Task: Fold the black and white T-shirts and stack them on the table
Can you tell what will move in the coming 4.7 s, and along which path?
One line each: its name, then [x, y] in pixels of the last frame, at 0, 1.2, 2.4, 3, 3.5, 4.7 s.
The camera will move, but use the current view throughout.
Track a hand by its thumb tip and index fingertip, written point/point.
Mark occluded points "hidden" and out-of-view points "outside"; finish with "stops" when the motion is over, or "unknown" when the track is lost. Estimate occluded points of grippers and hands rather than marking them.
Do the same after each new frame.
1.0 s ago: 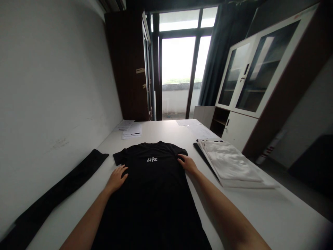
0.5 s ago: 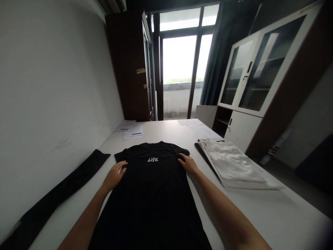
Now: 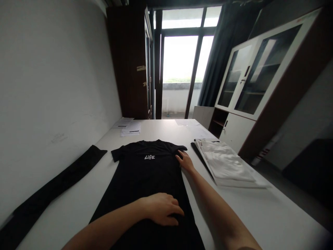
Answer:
black T-shirt with white and yellow print: [148, 187] [145, 191] [136, 192] stops
left hand: [178, 227]/[185, 217] [194, 222]/[187, 224] [146, 223]/[153, 224] [143, 236]/[148, 230] [141, 232]/[146, 224] [142, 233]/[145, 227]
right hand: [177, 156]/[178, 150] [177, 152]/[177, 150] [142, 143]/[144, 145] [136, 150]/[135, 151] [150, 146]/[150, 144] [151, 140]/[151, 142]

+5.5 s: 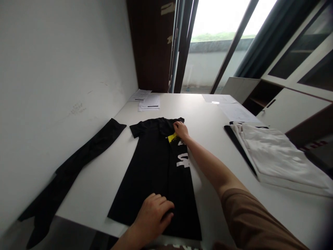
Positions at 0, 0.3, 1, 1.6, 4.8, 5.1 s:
black T-shirt with white and yellow print: [158, 170] [159, 169] [163, 162] [163, 163] [171, 164] [172, 163]
left hand: [170, 215]/[174, 210] [171, 213]/[174, 207] [188, 193]/[191, 176] [153, 155]/[153, 146] [152, 172]/[149, 171] [155, 182]/[156, 172]
right hand: [175, 125]/[173, 124] [172, 127]/[173, 123] [176, 124]/[177, 120] [172, 122]/[174, 119] [180, 120]/[180, 120] [180, 120]/[180, 120]

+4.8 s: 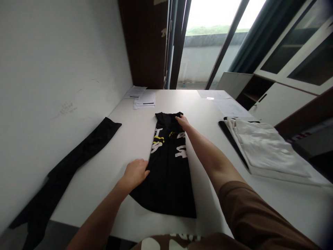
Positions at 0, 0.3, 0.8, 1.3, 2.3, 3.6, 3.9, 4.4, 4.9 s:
left hand: [148, 171]/[146, 170] [152, 180]/[153, 170] [169, 179]/[164, 184] [180, 190]/[179, 191] stops
right hand: [175, 117]/[176, 117] [176, 117]/[175, 117] [177, 114]/[176, 113] [183, 117]/[186, 115] [170, 111]/[171, 112] [175, 116]/[176, 116] [171, 110]/[172, 113] [178, 111]/[178, 113] [170, 118]/[172, 119]

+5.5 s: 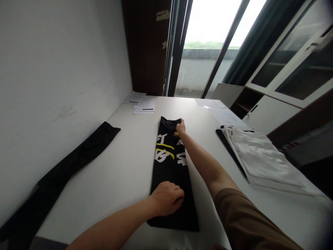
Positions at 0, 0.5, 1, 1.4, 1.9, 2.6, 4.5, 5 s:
black T-shirt with white and yellow print: [171, 167] [172, 167] [172, 167] [172, 166] [173, 167] [173, 168] [176, 165] [182, 183]
left hand: [182, 201]/[181, 200] [182, 201]/[181, 200] [181, 201]/[181, 199] [182, 201]/[181, 200] [182, 200]/[182, 201] [162, 170]/[164, 170] [164, 166]/[164, 166] [167, 176]/[169, 178]
right hand: [178, 124]/[179, 119] [169, 129]/[170, 125] [163, 130]/[163, 125] [164, 136]/[163, 130] [171, 134]/[168, 130] [189, 193]/[177, 177] [184, 182]/[175, 180] unknown

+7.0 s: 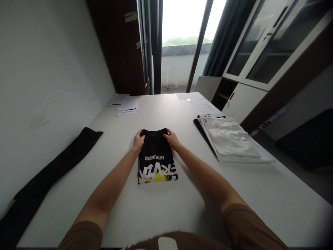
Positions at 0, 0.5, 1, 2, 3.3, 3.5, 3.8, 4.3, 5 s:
left hand: [146, 136]/[143, 129] [147, 138]/[146, 132] [154, 143]/[151, 136] [156, 147]/[154, 139] [157, 149]/[158, 141] [159, 151]/[160, 143] [158, 150]/[159, 142] [153, 147]/[153, 140] [152, 146]/[152, 139]
right hand: [163, 134]/[162, 129] [167, 134]/[164, 128] [167, 135]/[164, 132] [158, 141]/[158, 134] [164, 139]/[163, 133] [164, 139]/[163, 133] [164, 139]/[163, 134] [161, 141]/[160, 136] [161, 141]/[160, 135]

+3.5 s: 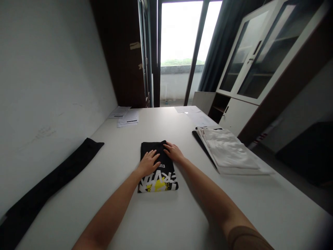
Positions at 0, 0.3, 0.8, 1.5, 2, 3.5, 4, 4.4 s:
left hand: [159, 162]/[160, 154] [158, 161]/[159, 153] [153, 158]/[154, 151] [153, 158]/[152, 150] [151, 156]/[149, 149] [149, 155]/[147, 148] unknown
right hand: [164, 150]/[163, 145] [164, 150]/[163, 145] [161, 152]/[160, 147] [161, 152]/[160, 146] [162, 151]/[161, 146] [158, 153]/[158, 146] [157, 155]/[156, 147] [157, 155]/[156, 148]

